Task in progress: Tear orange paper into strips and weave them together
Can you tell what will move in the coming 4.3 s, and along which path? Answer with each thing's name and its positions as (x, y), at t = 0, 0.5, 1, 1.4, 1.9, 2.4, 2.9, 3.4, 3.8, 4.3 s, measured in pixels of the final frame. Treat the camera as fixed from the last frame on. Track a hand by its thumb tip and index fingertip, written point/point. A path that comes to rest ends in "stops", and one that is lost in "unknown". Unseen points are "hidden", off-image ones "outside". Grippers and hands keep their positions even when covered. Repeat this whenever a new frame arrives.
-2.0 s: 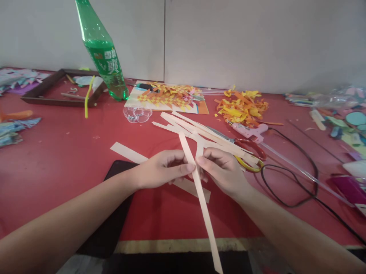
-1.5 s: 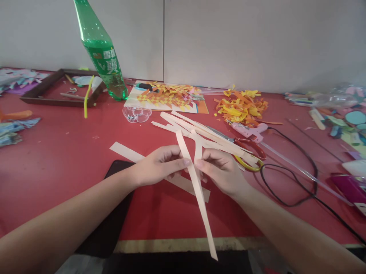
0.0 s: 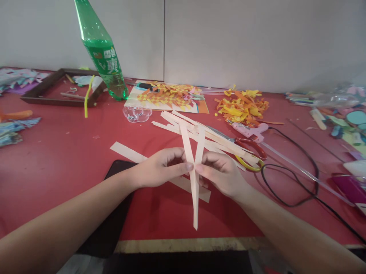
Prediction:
pale orange paper strip: (193, 172) (194, 168) (190, 163) (190, 159) (188, 155) (187, 150) (186, 150) (185, 147) (186, 145) (187, 144)
left hand: (195, 166)/(196, 170) (197, 167)/(200, 175) (195, 164)/(196, 169) (196, 163)/(201, 170) (195, 163)/(197, 168) (195, 167)/(198, 174) (194, 161)/(196, 170) (195, 168)/(197, 175) stops
right hand: (194, 166)/(197, 174) (197, 160)/(198, 169) (195, 163)/(199, 172) (196, 157)/(199, 168) (196, 161)/(200, 171) (196, 159)/(198, 168) (198, 156)/(202, 168) (194, 162)/(201, 173) (195, 160)/(201, 171) (197, 158)/(202, 170)

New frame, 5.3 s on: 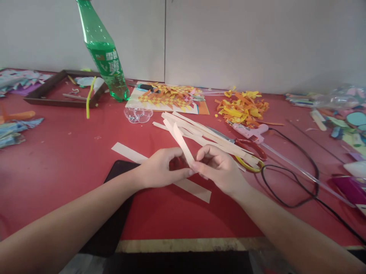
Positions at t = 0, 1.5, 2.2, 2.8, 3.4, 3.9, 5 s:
pale orange paper strip: (182, 142) (204, 143) hidden hidden hidden hidden hidden
pale orange paper strip: (180, 183) (180, 183) (153, 154) (193, 161) (225, 155) (230, 159) (240, 156)
left hand: (194, 173)/(192, 168) (170, 142)/(172, 132) (194, 170)/(195, 165) (185, 166)/(190, 157) (181, 157)/(183, 141) (184, 157)/(186, 157) (184, 155)/(183, 157)
right hand: (191, 163)/(200, 163) (232, 152)/(229, 152) (200, 173)/(198, 176) unknown

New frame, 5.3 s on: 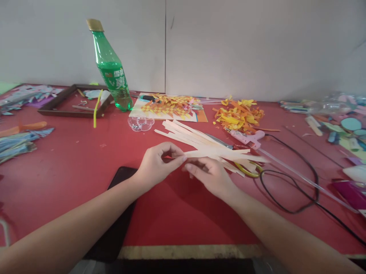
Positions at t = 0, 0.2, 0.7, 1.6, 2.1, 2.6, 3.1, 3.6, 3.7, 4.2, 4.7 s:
pale orange paper strip: (220, 155) (222, 155) (222, 160) (220, 159) (220, 160) (222, 160) (227, 153) (221, 151) (221, 152) (223, 146) (220, 145)
left hand: (186, 157)/(181, 157) (189, 162)/(184, 157) (191, 165)/(190, 159) (192, 163)/(185, 161) (192, 162)/(186, 162) (187, 167)/(186, 162) (181, 153)/(180, 150) (190, 162)/(188, 163) (191, 163)/(188, 164) (191, 165)/(187, 166) (194, 167)/(191, 172)
right hand: (187, 166)/(185, 167) (193, 161)/(189, 157) (194, 163)/(195, 159) (196, 161)/(194, 164) (197, 160)/(195, 164) (191, 162)/(190, 170) (202, 153)/(203, 160) (196, 161)/(195, 165) (196, 161)/(195, 165) (201, 157)/(203, 160) (197, 159)/(199, 164)

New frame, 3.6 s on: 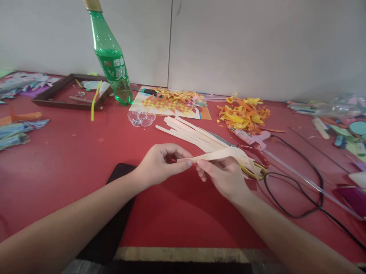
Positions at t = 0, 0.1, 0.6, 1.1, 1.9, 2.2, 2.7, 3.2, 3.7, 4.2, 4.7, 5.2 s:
pale orange paper strip: (228, 152) (228, 153) (231, 146) (227, 146) (238, 134) (237, 140) (232, 143) (227, 143) (217, 147) (210, 150) (212, 154) (205, 161)
left hand: (193, 162)/(190, 163) (194, 163)/(191, 164) (194, 165)/(190, 165) (197, 168)/(193, 172) (198, 171)/(192, 182) (198, 169)/(190, 179) (198, 171)/(190, 179) (198, 171)/(190, 180) (198, 171)/(192, 182) (198, 172)/(195, 180) (199, 172)/(195, 184) (197, 175)/(195, 183)
right hand: (199, 161)/(197, 165) (200, 161)/(198, 165) (204, 157)/(207, 160) (201, 159)/(201, 164) (198, 164)/(197, 170) (199, 163)/(195, 167) (198, 164)/(194, 166) (199, 163)/(198, 168) (202, 160)/(205, 167) (200, 162)/(201, 167) (201, 160)/(202, 168) (208, 153)/(212, 163)

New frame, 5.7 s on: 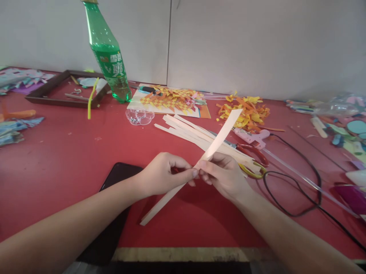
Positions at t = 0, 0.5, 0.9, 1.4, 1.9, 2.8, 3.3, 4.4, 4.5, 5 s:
pale orange paper strip: (198, 165) (197, 169) (193, 174) (186, 181) (186, 180) (177, 188) (175, 190) (165, 199) (165, 200) (163, 201)
right hand: (199, 162)/(200, 169) (201, 159)/(207, 168) (203, 157)/(210, 167) (198, 162)/(199, 168) (199, 162)/(199, 168) (199, 163)/(199, 168) (202, 160)/(204, 166) (201, 157)/(202, 167) (202, 156)/(205, 166) (206, 154)/(210, 163)

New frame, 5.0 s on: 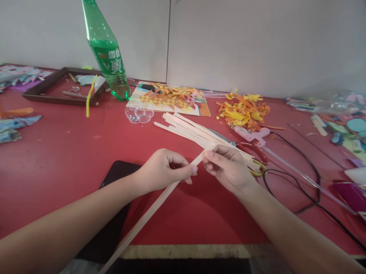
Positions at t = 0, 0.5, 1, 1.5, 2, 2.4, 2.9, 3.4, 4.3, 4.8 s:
pale orange paper strip: (162, 199) (176, 206) (173, 208) (204, 170) (213, 192) (217, 194) (216, 213) (219, 214) (199, 174) (193, 167)
left hand: (199, 169)/(191, 183) (199, 175)/(194, 186) (195, 170)/(195, 179) (180, 137)/(176, 143) (188, 146)/(179, 150) (188, 149)/(182, 152) (198, 168)/(191, 172) (198, 166)/(192, 170) (172, 130)/(167, 136) (196, 157)/(190, 161)
right hand: (205, 151)/(209, 161) (197, 161)/(203, 168) (210, 149)/(212, 156) (194, 159)/(194, 167) (192, 165)/(193, 167) (194, 162)/(195, 165) (195, 163)/(196, 167) (197, 165)/(200, 168) (198, 167)/(200, 169) (195, 166)/(199, 169)

